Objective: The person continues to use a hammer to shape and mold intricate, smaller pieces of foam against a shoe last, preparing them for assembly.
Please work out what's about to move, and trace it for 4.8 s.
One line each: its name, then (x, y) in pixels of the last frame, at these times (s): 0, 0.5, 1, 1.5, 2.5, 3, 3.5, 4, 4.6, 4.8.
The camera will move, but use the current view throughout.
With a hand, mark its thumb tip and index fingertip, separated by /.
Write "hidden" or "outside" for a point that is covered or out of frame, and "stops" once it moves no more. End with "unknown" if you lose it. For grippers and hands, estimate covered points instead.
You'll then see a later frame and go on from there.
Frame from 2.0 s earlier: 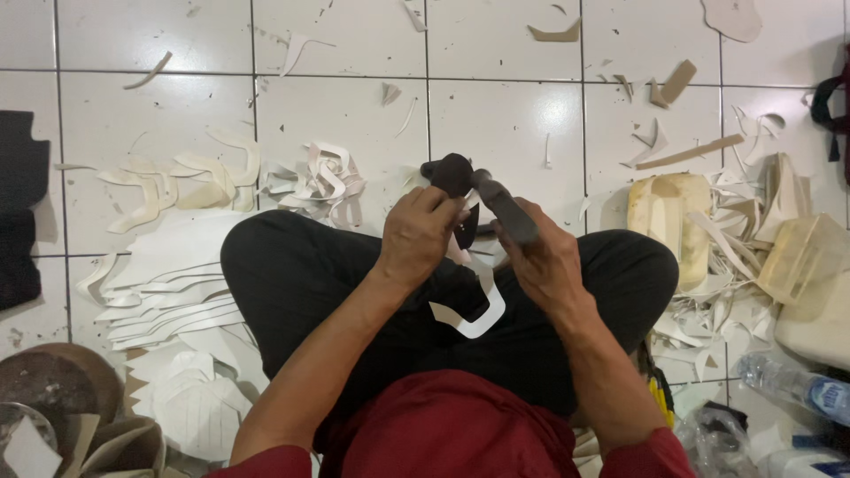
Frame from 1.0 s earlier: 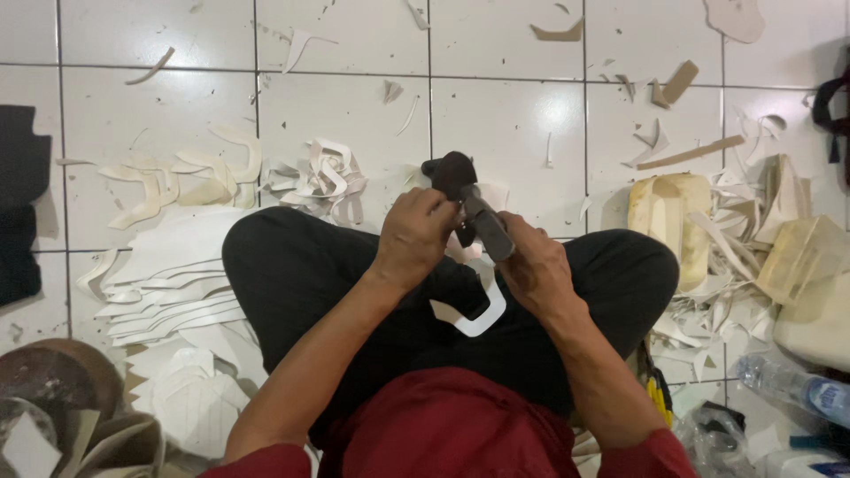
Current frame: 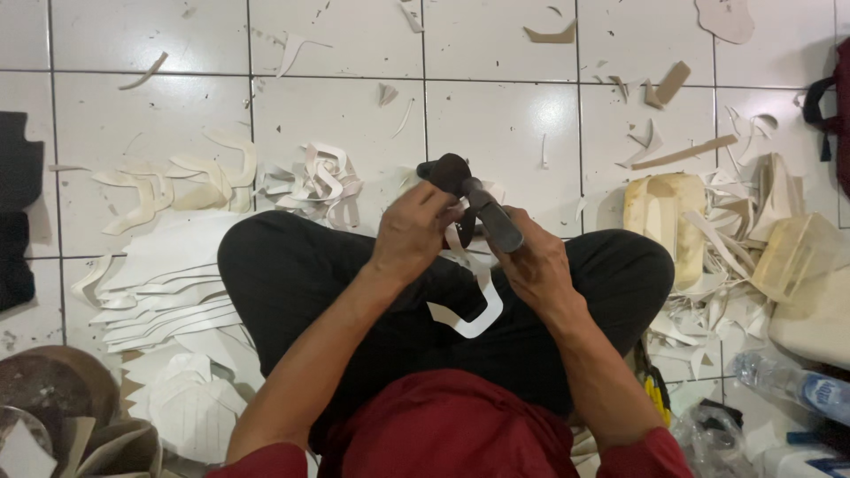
metal cobbler's hammer: (493, 215) (491, 221) (477, 227) (480, 227) (484, 225) (484, 228) (484, 226) (484, 224) (480, 225) (488, 221)
left hand: (460, 217)/(454, 215) (457, 218)/(445, 224) stops
right hand: (489, 243)/(498, 223) (492, 245)/(498, 225) (486, 254)/(488, 231) (481, 256)/(492, 235) (486, 251)/(492, 228) (495, 263)/(497, 232) (496, 252)/(493, 227) (485, 251)/(492, 230) (490, 255)/(493, 233) (497, 248)/(496, 227)

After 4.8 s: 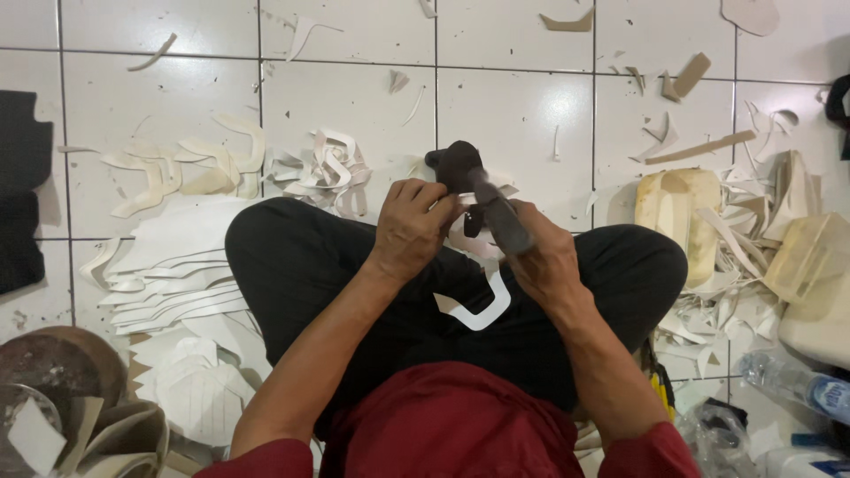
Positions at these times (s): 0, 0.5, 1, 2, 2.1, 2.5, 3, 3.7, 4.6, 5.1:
metal cobbler's hammer: (499, 212) (488, 212) (492, 215) (491, 215) (494, 215) (492, 213) (488, 220) (487, 220) (502, 198) (496, 192)
left hand: (465, 209)/(454, 210) (463, 207)/(452, 211) (464, 211)/(455, 210) (466, 212)/(457, 201) (467, 212)/(457, 206) (466, 212)/(460, 214) (466, 211)/(458, 211) (465, 213)/(460, 213) (466, 191)/(462, 191) (470, 191)/(466, 187)
right hand: (508, 240)/(508, 219) (499, 244)/(501, 223) (493, 243)/(499, 223) (500, 246)/(506, 227) (494, 243)/(503, 226) (496, 243)/(500, 224) (503, 248)/(504, 230) (507, 250)/(504, 231) (499, 226)/(509, 213) (500, 220)/(510, 210)

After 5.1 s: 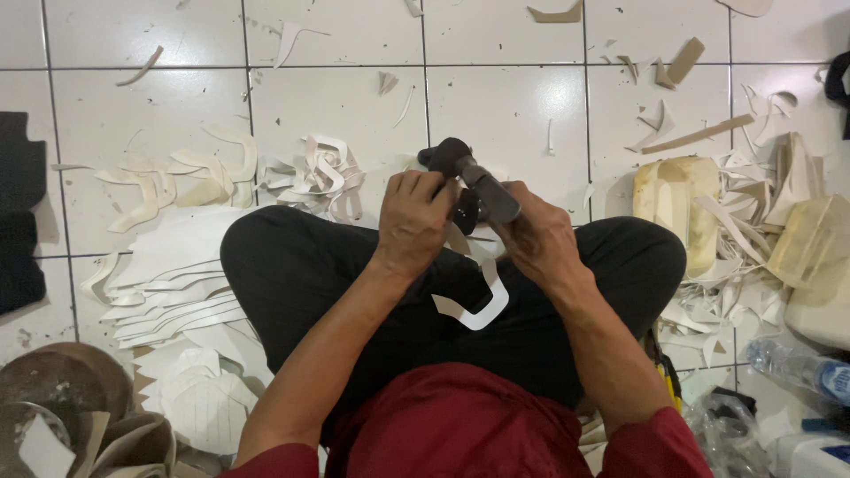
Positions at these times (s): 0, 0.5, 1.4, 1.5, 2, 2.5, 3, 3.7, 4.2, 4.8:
left hand: (461, 191)/(456, 188) (459, 194)/(449, 182) (458, 199)/(450, 198) (457, 198)/(449, 195) (452, 201)/(446, 198) (454, 205)/(446, 202) stops
right hand: (493, 219)/(502, 208) (500, 229)/(502, 213) (497, 224)/(504, 211) (495, 231)/(500, 217) (487, 229)/(496, 224) (487, 226)/(497, 213) (488, 232)/(499, 221) (493, 226)/(502, 222) (487, 233)/(499, 222) (485, 235)/(498, 224)

